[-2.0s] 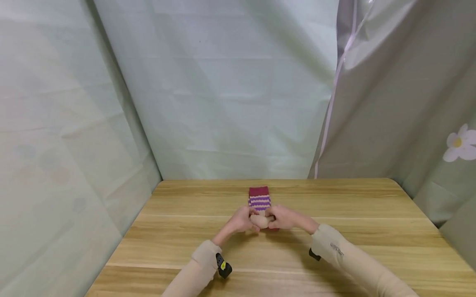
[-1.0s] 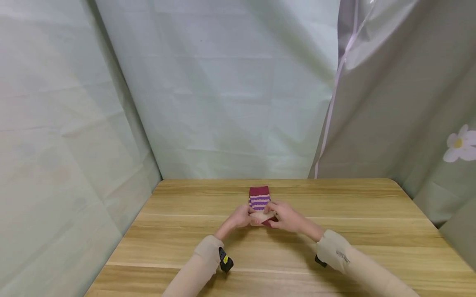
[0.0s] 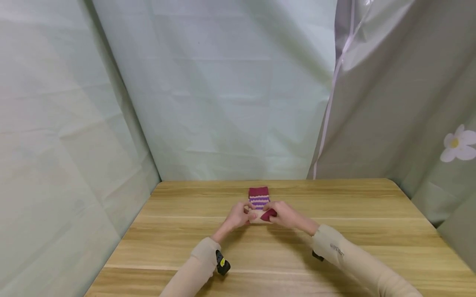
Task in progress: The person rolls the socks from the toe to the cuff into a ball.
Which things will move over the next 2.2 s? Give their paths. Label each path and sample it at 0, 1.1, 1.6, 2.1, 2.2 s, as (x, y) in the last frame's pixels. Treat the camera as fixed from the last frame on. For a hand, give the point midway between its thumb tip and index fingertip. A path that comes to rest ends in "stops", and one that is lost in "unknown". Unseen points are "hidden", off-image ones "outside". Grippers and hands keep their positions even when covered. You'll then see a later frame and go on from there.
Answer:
right hand: (259, 215) (260, 210) (260, 205) (258, 208) (258, 209)

